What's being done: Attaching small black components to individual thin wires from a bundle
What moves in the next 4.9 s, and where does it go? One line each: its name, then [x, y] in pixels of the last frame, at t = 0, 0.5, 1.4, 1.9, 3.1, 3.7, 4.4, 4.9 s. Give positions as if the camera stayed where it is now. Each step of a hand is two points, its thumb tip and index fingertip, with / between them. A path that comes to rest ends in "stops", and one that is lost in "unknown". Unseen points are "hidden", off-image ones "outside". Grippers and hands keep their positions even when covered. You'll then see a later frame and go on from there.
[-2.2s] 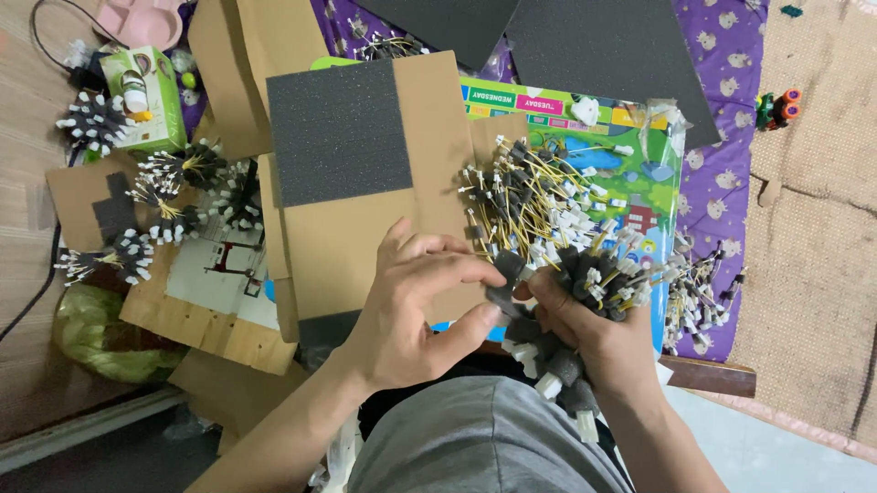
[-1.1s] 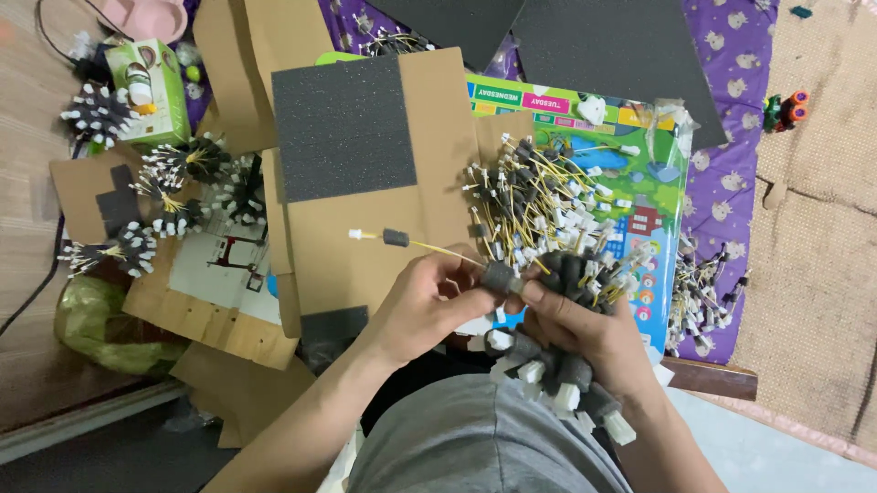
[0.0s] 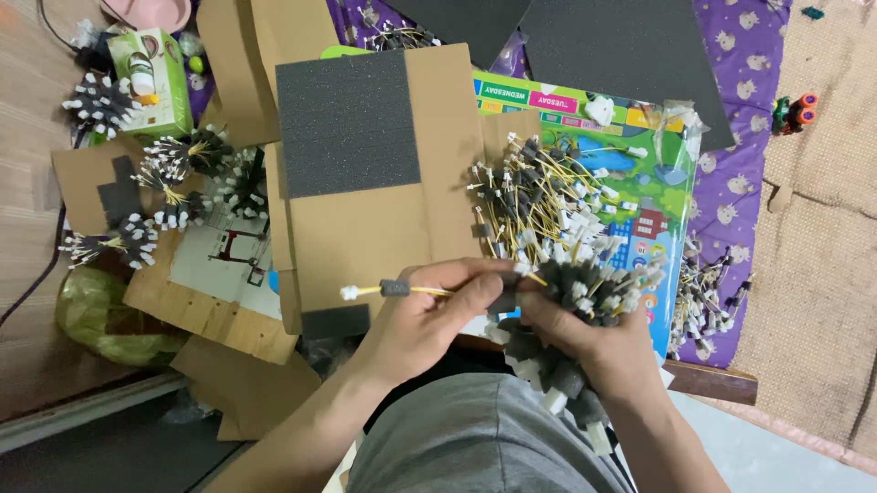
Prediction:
bundle of foam-wrapped wires: [578, 333] [580, 335] [616, 319] [618, 298] [453, 304] [439, 305] [473, 309] [480, 319]
yellow wire with white connectors: [441, 292] [450, 312] hidden hidden hidden hidden hidden hidden
yellow wire with white connectors: hidden hidden hidden hidden [398, 279] [387, 283] [395, 231] [396, 235]
black foam strip: hidden hidden hidden hidden hidden [211, 315] [394, 327] [382, 330]
left hand: [495, 283]/[518, 270] [520, 323]/[524, 282] [514, 259]/[508, 275] [563, 203]/[550, 214] [366, 316]/[373, 294] [137, 274]/[165, 316] [416, 283]/[391, 233] [412, 292]/[373, 254]
right hand: [524, 304]/[528, 281] [529, 292]/[526, 323] [582, 283]/[582, 261] [602, 245]/[598, 237] [423, 308]/[432, 307] [404, 303]/[416, 304] [429, 271]/[450, 301] [435, 281]/[443, 305]

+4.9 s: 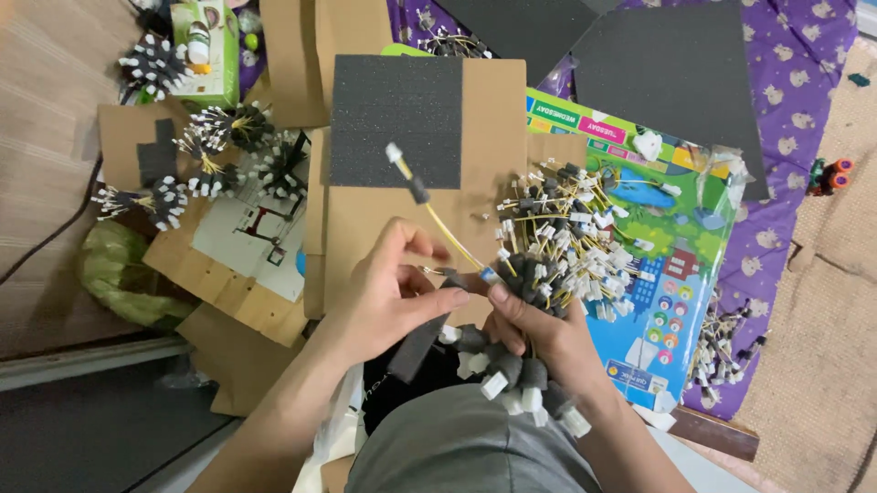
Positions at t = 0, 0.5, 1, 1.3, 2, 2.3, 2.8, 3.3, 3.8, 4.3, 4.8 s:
bundle of foam-wrapped wires: [528, 336] [529, 339] [535, 338] [527, 336] [539, 333] [543, 328] [523, 327] [546, 336] [548, 359] [555, 354] [562, 341]
yellow wire with white connectors: [455, 240] [444, 238] [446, 242] [454, 234] [453, 230] [458, 228] [452, 228] [459, 229] [421, 303] [432, 328] [436, 303]
black foam strip: [426, 331] [439, 307] [448, 317] [459, 299] [457, 298] [465, 299] [463, 304] [479, 275] [475, 297] [480, 288] [499, 289]
left hand: [462, 299]/[426, 254] [476, 280]/[456, 305] [481, 284]/[459, 313] [475, 280]/[453, 312] [459, 311]/[457, 276] [455, 294]/[440, 277] [455, 307]/[452, 310] [466, 306]/[456, 307] [479, 296]/[474, 263] [478, 270]/[475, 274] [488, 328]/[508, 315]
right hand: [488, 291]/[490, 316] [490, 291]/[495, 281] [479, 294]/[490, 324] [495, 326]/[501, 306] [488, 284]/[500, 325] [486, 282]/[507, 327] [493, 293]/[495, 285] [498, 284]/[518, 326] [488, 328]/[500, 344] [507, 329]/[512, 344] [508, 290]/[529, 321]

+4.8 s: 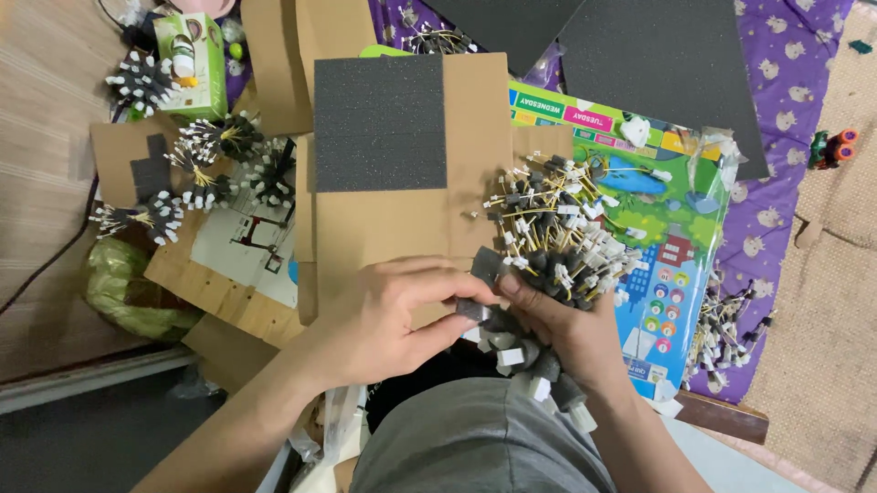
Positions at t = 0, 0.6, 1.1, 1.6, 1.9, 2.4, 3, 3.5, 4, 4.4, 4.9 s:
bundle of foam-wrapped wires: [551, 326] [549, 335] [550, 329] [530, 310] [546, 330] [570, 298] [468, 314] [467, 316] [477, 308] [498, 317] [508, 317]
yellow wire with white connectors: [425, 295] [426, 261] [418, 280] hidden hidden hidden hidden hidden hidden hidden hidden
yellow wire with white connectors: hidden hidden hidden [465, 271] [465, 271] [478, 277] [415, 295] [414, 292] [413, 291] [431, 237] [417, 238]
black foam strip: hidden hidden hidden hidden hidden hidden hidden hidden [303, 291] [430, 284] [441, 286]
left hand: [474, 316]/[493, 302] [479, 308]/[490, 291] [476, 315]/[487, 266] [478, 315]/[459, 364] [510, 330]/[472, 359] [458, 274]/[465, 271] [379, 332]/[385, 311] [378, 343]/[381, 325] [304, 278]/[306, 255] [442, 274]/[410, 260] [458, 274]/[421, 267]
right hand: [495, 278]/[518, 308] [503, 301]/[502, 289] [480, 296]/[499, 314] [488, 270]/[492, 264] [507, 306]/[505, 289] [534, 272]/[538, 273] [438, 304]/[451, 310] [438, 305]/[446, 307] [446, 290]/[451, 295] [471, 277]/[459, 295] [466, 280]/[466, 292]

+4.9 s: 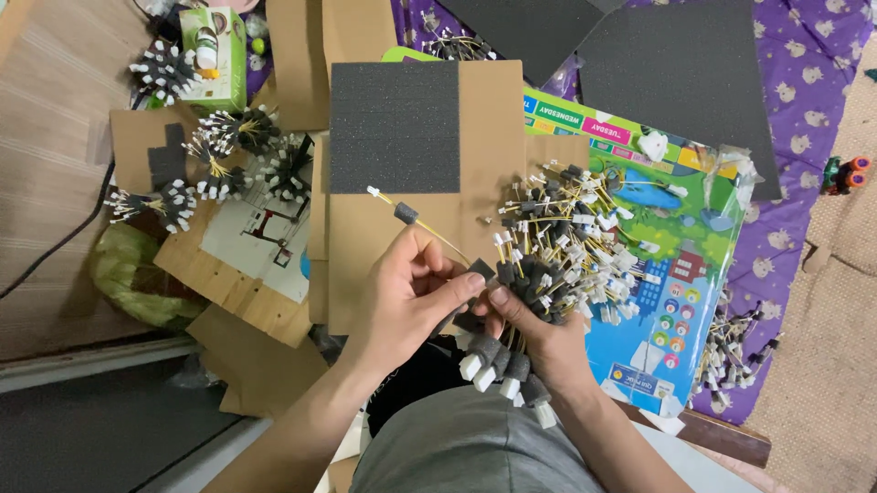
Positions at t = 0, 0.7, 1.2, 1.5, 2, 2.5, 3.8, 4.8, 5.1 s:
bundle of foam-wrapped wires: [528, 326] [505, 327] [526, 325] [535, 338] [550, 345] stops
yellow wire with white connectors: [444, 241] [445, 251] [436, 243] [429, 268] [417, 326] hidden [435, 268] [411, 300] [430, 305]
black foam strip: [463, 290] [436, 315] [459, 275] [456, 282] [479, 274] [481, 270] [484, 282] [474, 309] [484, 300]
left hand: [481, 279]/[443, 271] [474, 274]/[429, 272] [473, 294]/[466, 290] [475, 298]/[486, 271] [480, 310]/[488, 227] [488, 274]/[484, 266] [489, 314]/[499, 302] [475, 279]/[481, 283] [488, 313]/[490, 285]
right hand: [487, 286]/[486, 298] [488, 323]/[501, 315] [490, 281]/[487, 298] [493, 286]/[495, 326] [489, 316]/[494, 340] [506, 294]/[505, 309] [501, 302]/[517, 334] [492, 317]/[505, 334] [509, 300]/[508, 304]

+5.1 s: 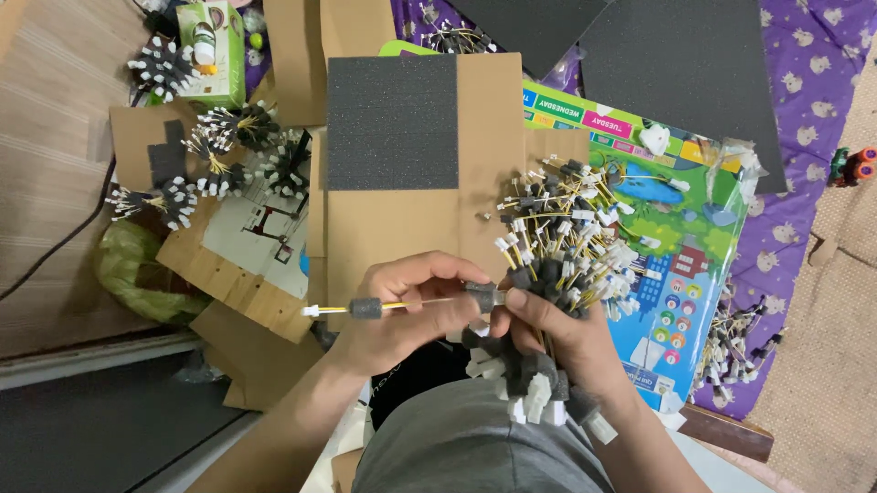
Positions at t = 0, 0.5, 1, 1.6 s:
bundle of foam-wrapped wires: [548, 342] [547, 338] [543, 338] [531, 331]
yellow wire with white connectors: [425, 301] [438, 285] [432, 288] [482, 279]
left hand: [485, 309]/[487, 281] [457, 293]/[467, 254] [481, 308]/[487, 287] [483, 290]/[460, 316]
right hand: [507, 295]/[506, 299] [515, 286]/[502, 319] [505, 302]/[498, 309] [502, 287]/[492, 254]

